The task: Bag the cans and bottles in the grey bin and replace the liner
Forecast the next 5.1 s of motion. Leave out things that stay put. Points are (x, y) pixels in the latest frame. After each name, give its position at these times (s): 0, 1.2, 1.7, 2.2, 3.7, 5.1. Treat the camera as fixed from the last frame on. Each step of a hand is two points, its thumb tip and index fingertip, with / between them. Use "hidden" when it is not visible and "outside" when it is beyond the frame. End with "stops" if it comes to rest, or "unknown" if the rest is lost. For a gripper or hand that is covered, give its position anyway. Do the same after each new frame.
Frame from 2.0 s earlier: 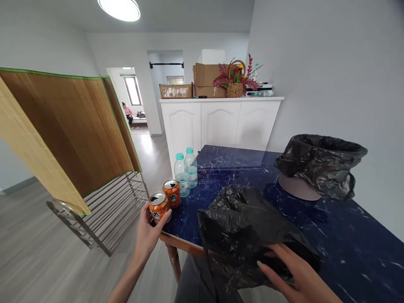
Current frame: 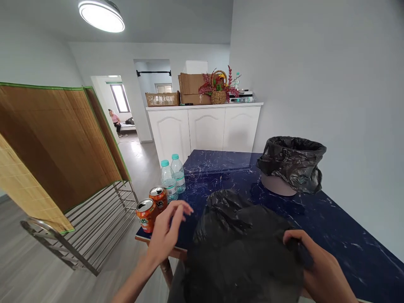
spare black bin bag: (243, 248) (250, 232) (254, 231) (261, 243) (253, 239) (229, 219)
left hand: (183, 209)/(190, 212) (225, 228)/(223, 209) (205, 208)/(212, 205) (201, 226)/(210, 216) (210, 245)/(219, 226) (192, 233)/(202, 223)
right hand: (283, 247)/(281, 246) (235, 279)/(228, 236) (309, 276)/(283, 241) (309, 281)/(299, 238) (230, 224)/(228, 208) (240, 194)/(233, 179)

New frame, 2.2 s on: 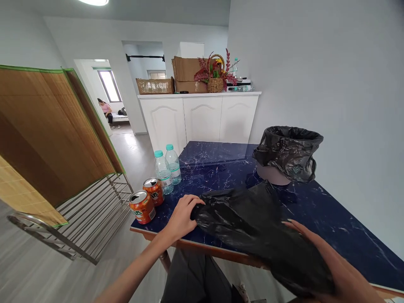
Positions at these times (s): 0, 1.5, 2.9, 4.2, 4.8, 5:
spare black bin bag: (256, 231) (248, 228) (224, 209) (224, 223) stops
left hand: (196, 217)/(205, 207) (205, 235)/(214, 216) (187, 224)/(197, 214) (201, 253)/(213, 240) (222, 241)/(228, 217) (217, 246)/(224, 220)
right hand: (299, 265)/(291, 226) (224, 214)/(223, 199) (235, 185)/(229, 170) (205, 219)/(196, 218) (224, 213)/(219, 192) (226, 217)/(220, 201)

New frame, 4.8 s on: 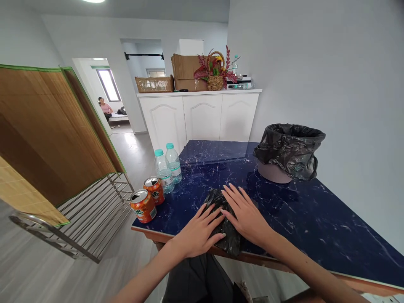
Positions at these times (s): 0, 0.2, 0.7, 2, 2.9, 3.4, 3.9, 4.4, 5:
spare black bin bag: (224, 221) (225, 220) (227, 221) (222, 216) (245, 210) (319, 209) (319, 209) (315, 208) (315, 208)
left hand: (224, 239)/(229, 216) (218, 245)/(225, 218) (203, 233)/(209, 231) (218, 217)/(222, 200) (200, 203)/(203, 198) (202, 202)/(204, 203) (204, 202)/(205, 203) (202, 204)/(204, 204) (202, 206)/(205, 206)
right hand: (225, 211)/(219, 191) (227, 215)/(221, 199) (237, 242)/(221, 236) (225, 212)/(220, 200) (258, 201)/(257, 198) (328, 187)/(330, 187) (294, 205)/(296, 193) (294, 209)/(289, 198) unknown

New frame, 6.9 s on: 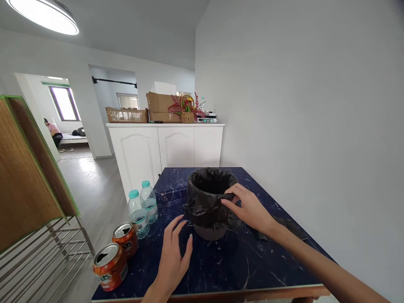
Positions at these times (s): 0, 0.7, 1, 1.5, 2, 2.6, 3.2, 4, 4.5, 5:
orange soda can: (126, 240) (126, 240) (126, 240) (126, 240) (126, 240) (126, 240) (126, 240) (126, 240) (126, 240) (157, 200)
clear bottle with teal cap: (149, 202) (149, 202) (151, 205) (180, 152) (203, 183) hidden hidden hidden hidden hidden
clear bottle with teal cap: (138, 214) (138, 214) (138, 214) (138, 214) (138, 214) (138, 214) (154, 189) (222, 188) hidden hidden
thin black bin liner: (211, 197) (225, 198) stops
left hand: (189, 237)/(187, 221) (169, 223)/(171, 221) (155, 186)/(150, 184) (177, 147)/(170, 137) (209, 182)/(206, 174) (198, 169)/(195, 169) (157, 176)/(155, 170) (231, 184)/(231, 187) (151, 217)/(143, 205) (157, 204)/(149, 192)
right hand: (222, 199)/(223, 198) (233, 235)/(235, 245) (238, 242)/(237, 253) (237, 243)/(238, 253) stops

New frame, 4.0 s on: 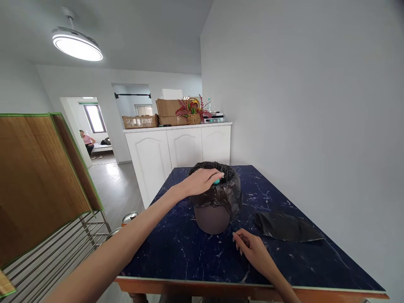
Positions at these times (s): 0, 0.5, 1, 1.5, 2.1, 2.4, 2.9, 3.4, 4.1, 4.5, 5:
orange soda can: (117, 231) (117, 231) (117, 231) (117, 231) (123, 251) (141, 225) (213, 171) (202, 194) stops
orange soda can: (131, 220) (131, 220) (157, 191) (204, 179) (204, 182) stops
grey plastic bin: (213, 203) (213, 203) (213, 203) (213, 203) (213, 203) (213, 203) (213, 203) (214, 204) (202, 223) stops
thin black bin liner: (216, 187) (216, 187) (216, 187) (216, 187) (216, 187) (216, 187) (216, 187) (217, 184) (203, 200) (202, 194) (204, 189)
left hand: (222, 175)/(224, 179) (150, 205)/(146, 196) (157, 195)/(151, 184) (209, 179)/(206, 168) (133, 247)/(138, 221) (144, 223)/(143, 206) (215, 166)/(204, 151) (210, 193)/(204, 189) (166, 194)/(171, 205) (171, 182)/(156, 184) (120, 189)/(114, 187)
right hand: (233, 234)/(235, 245) (233, 238)/(235, 247) (234, 237)/(235, 247) (234, 237)/(235, 247) (233, 237)/(234, 247) (233, 237)/(235, 247) (234, 236)/(235, 246) (234, 235)/(235, 246) (233, 189)/(230, 199) (232, 165)/(235, 154) (277, 171)/(278, 169)

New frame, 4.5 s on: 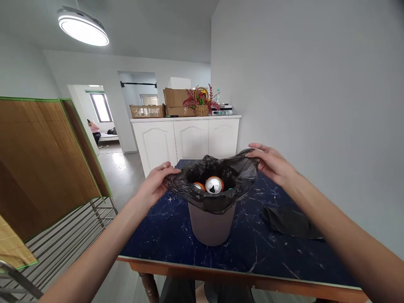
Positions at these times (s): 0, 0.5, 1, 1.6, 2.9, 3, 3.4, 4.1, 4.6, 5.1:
thin black bin liner: (212, 183) (216, 178) (221, 175) (210, 168) (210, 173) (211, 173) (209, 174) (211, 171) (215, 176) (216, 174)
left hand: (183, 169)/(168, 172) (133, 173)/(126, 172) (192, 182)/(192, 160) (175, 203)/(176, 173) (220, 160)/(212, 151) (217, 153)/(209, 155) (203, 146)/(202, 156) (216, 178)/(196, 148) (209, 169)/(209, 175) (213, 161)/(215, 174)
right hand: (246, 156)/(249, 145) (295, 164)/(296, 162) (240, 177)/(236, 162) (247, 137)/(250, 145) (206, 170)/(209, 168) (205, 165)/(211, 168) (209, 148)/(210, 155) (202, 147)/(201, 160) (208, 164)/(222, 175) (218, 161)/(217, 160)

